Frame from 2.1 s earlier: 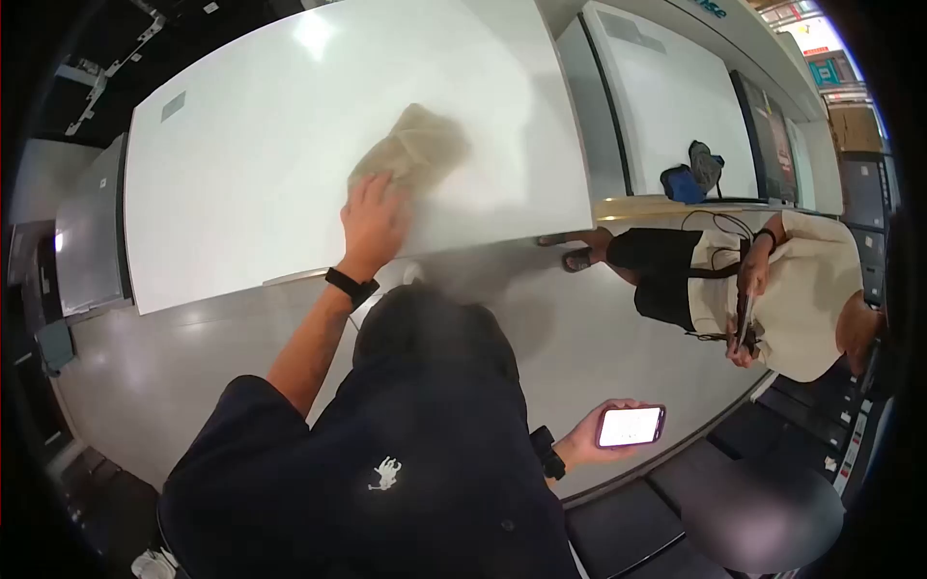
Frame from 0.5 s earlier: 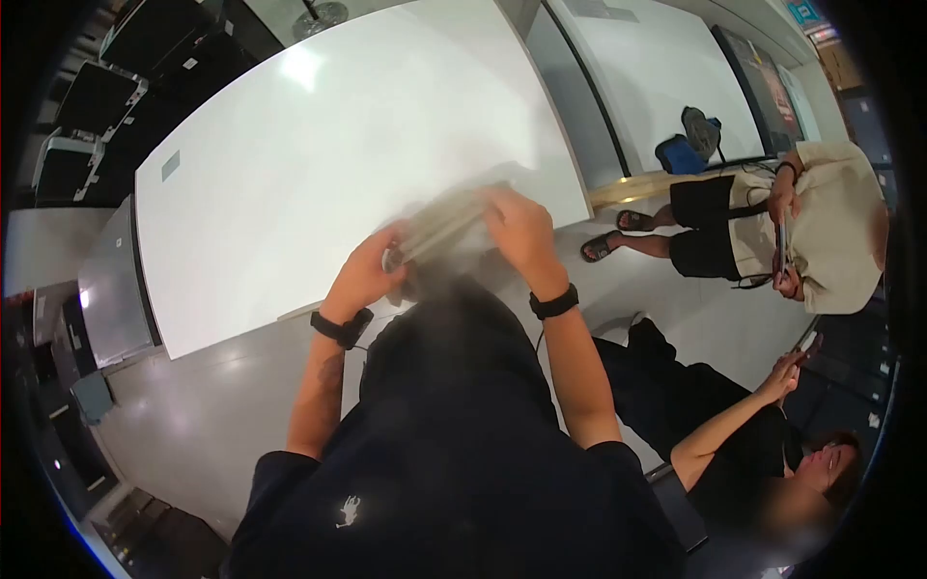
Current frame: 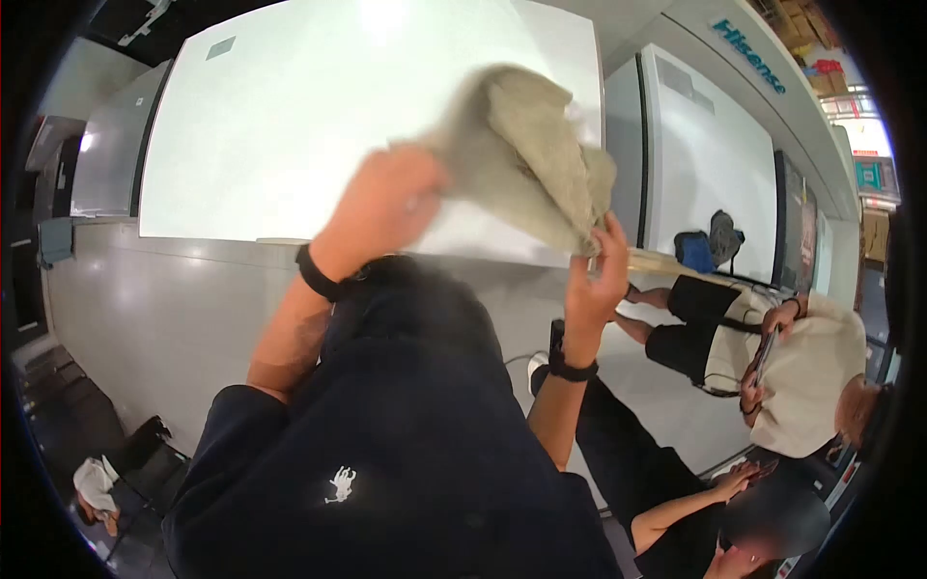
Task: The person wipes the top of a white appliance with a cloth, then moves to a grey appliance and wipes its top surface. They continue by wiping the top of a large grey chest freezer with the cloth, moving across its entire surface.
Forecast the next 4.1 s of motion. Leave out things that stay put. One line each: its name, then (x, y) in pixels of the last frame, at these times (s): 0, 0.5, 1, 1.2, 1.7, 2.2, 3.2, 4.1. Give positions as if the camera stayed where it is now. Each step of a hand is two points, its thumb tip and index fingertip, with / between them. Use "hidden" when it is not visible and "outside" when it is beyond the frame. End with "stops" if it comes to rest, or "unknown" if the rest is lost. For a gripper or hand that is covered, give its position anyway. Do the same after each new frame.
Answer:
beige cloth: (524, 156) (512, 196) (357, 180) (313, 173) (320, 182) (312, 180) (217, 206) (208, 211)
left hand: (425, 190)/(442, 184) (478, 196)/(488, 173) (282, 157)/(285, 146) (248, 159)/(253, 142) (290, 133)/(299, 125) (241, 210)/(251, 191) (206, 226)/(205, 210) (207, 232)/(201, 212)
right hand: (578, 249)/(592, 228) (540, 238)/(556, 215) (452, 202)/(442, 174) (413, 178)/(406, 157) (397, 184)/(388, 160) (384, 238)/(378, 219) (259, 232)/(250, 194) (221, 225)/(229, 194)

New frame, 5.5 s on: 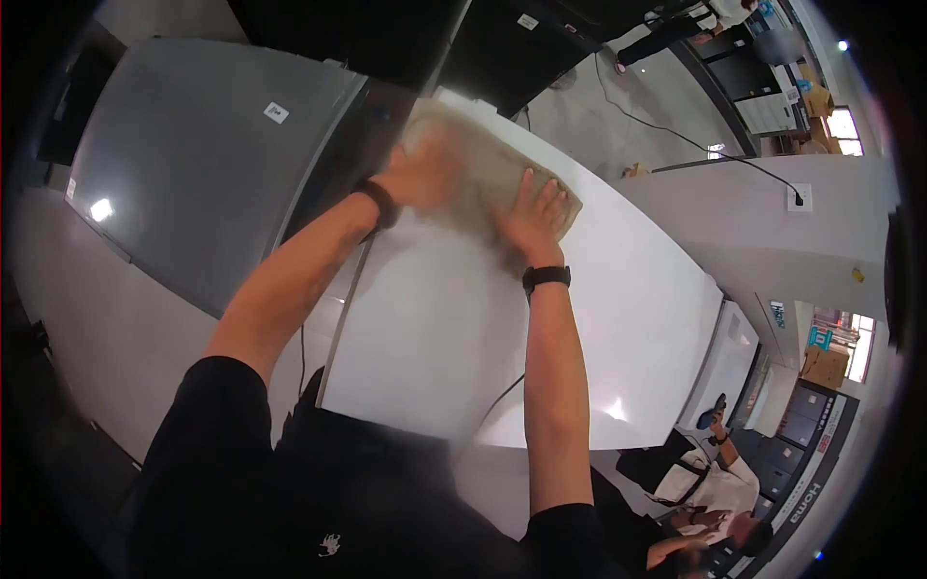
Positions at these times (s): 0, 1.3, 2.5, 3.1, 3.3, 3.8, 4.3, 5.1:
beige cloth: (488, 177) (424, 385) (500, 211) (502, 204) (476, 265) (423, 420) (244, 368) (181, 287)
left hand: (450, 188)/(460, 151) (400, 402)/(396, 357) (483, 253)/(491, 195) (502, 235)/(498, 182) (469, 290)/(470, 246) (401, 455)/(409, 437) (247, 403)/(253, 391) (163, 336)/(164, 326)
right hand: (486, 201)/(534, 175) (444, 397)/(476, 368) (505, 236)/(542, 204) (511, 216)/(540, 188) (484, 284)/(511, 248) (441, 422)/(441, 399) (265, 374)/(244, 346) (168, 296)/(162, 256)

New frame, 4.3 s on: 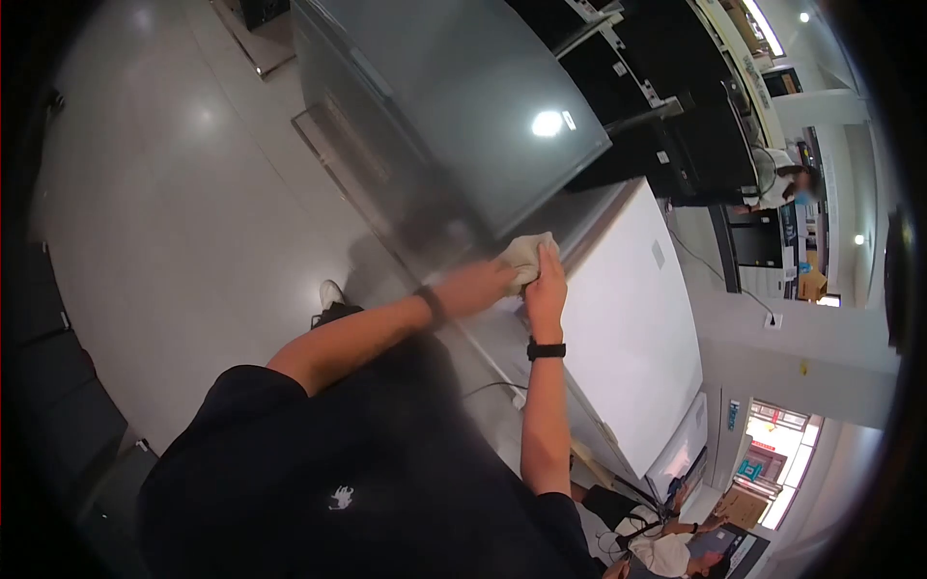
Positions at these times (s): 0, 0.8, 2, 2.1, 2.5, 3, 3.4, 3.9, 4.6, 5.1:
beige cloth: (524, 258) (453, 162) (372, 75) (370, 78) (415, 138) (371, 79) (321, 26) (342, 42) (356, 13) (349, 12)
left hand: (503, 287)/(515, 280) (384, 183)/(379, 176) (317, 79)/(317, 83) (319, 89)/(318, 93) (351, 145)/(353, 146) (310, 71)/(311, 78) (266, 39)/(272, 45) (290, 62)/(301, 66) outside (315, 0)/outside
right hand: (538, 271)/(543, 242) (433, 158)/(459, 126) (377, 85)/(411, 57) (376, 88)/(410, 59) (414, 150)/(446, 123) (378, 98)/(403, 76) (333, 32)/(349, 12) (346, 44)/(375, 23) (360, 24)/(394, 19) (356, 33)/(388, 28)

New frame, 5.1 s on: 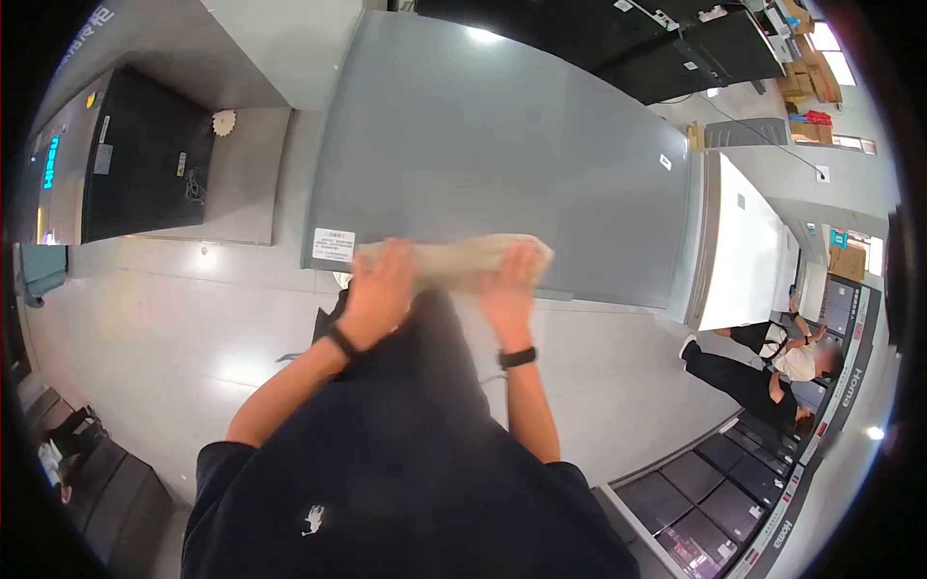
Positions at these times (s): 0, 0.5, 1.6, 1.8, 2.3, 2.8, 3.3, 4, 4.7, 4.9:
beige cloth: (456, 261) (412, 222) (424, 247) (422, 244) (420, 193) (422, 106) (430, 57) (425, 105) (422, 135) (425, 132)
left hand: (402, 283)/(410, 253) (367, 214)/(367, 197) (396, 267)/(387, 244) (399, 261)/(386, 227) (397, 195)/(382, 156) (411, 106)/(390, 72) (422, 51)/(397, 25) (418, 94)/(398, 55) (363, 89)/(372, 85) (351, 90)/(360, 81)
right hand: (487, 272)/(515, 244) (451, 221)/(479, 191) (460, 258)/(487, 225) (449, 254)/(486, 221) (435, 191)/(488, 163) (436, 102)/(487, 83) (441, 41)/(486, 28) unknown

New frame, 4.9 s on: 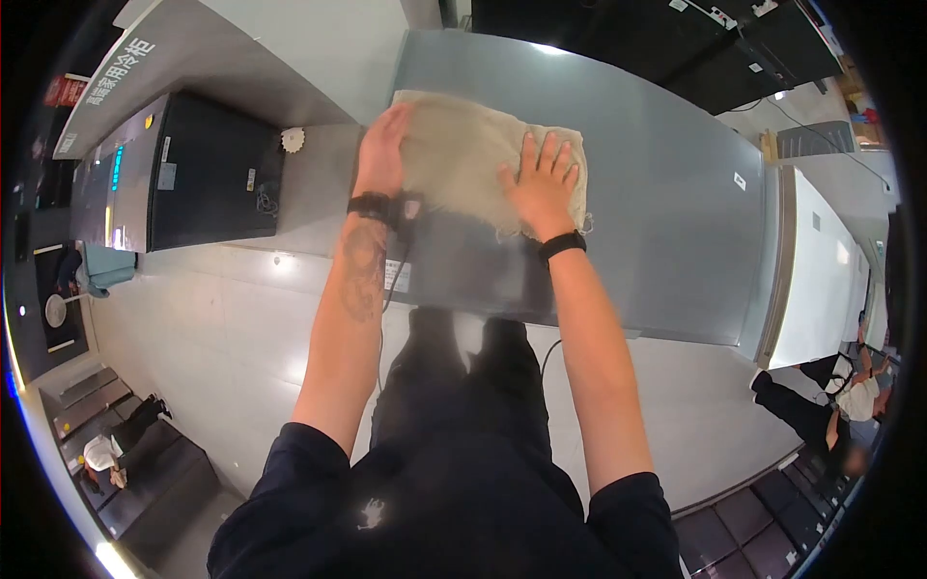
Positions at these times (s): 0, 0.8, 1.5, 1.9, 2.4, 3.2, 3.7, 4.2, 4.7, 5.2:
beige cloth: (481, 159) (487, 162) (488, 164) (489, 161) (498, 169) (514, 101) (532, 189) (618, 221) (622, 123) (633, 160)
left hand: (397, 118)/(407, 107) (436, 113)/(440, 108) (466, 128)/(466, 120) (468, 131)/(464, 118) (482, 139)/(471, 109) (513, 85)/(498, 50) (527, 189)/(510, 146) (621, 218)/(607, 168) unknown
right hand: (504, 168)/(533, 137) (476, 235)/(487, 178) (472, 232)/(488, 184) (473, 227)/(494, 176) (519, 216)/(538, 163) (536, 135)/(559, 71) (571, 211)/(584, 171) (643, 245)/(656, 210) (638, 116)/(657, 99) (654, 171)/(672, 148)

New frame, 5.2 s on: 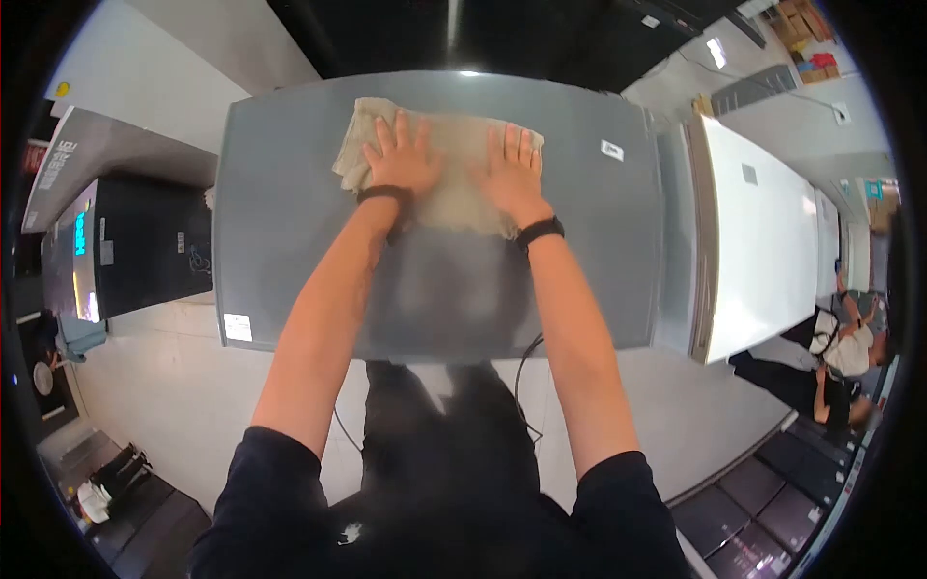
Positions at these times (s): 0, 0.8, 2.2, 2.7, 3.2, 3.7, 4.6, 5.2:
beige cloth: (442, 166) (556, 273) (548, 309) (301, 321) (264, 317) (180, 328) (80, 325) (80, 315)
left hand: (439, 159)/(420, 124) (566, 273)/(563, 225) (566, 335)/(566, 297) (301, 347)/(283, 321) (267, 333)/(268, 319) (182, 344)/(185, 327) (84, 346)/(82, 336) (85, 322)/(80, 312)
right hand: (471, 171)/(494, 137) (579, 273)/(616, 239) (594, 325)/(625, 307) (328, 314)/(339, 268) (272, 319)/(268, 283) (168, 323)/(173, 305) (76, 314)/(76, 305) (84, 327)/(78, 311)

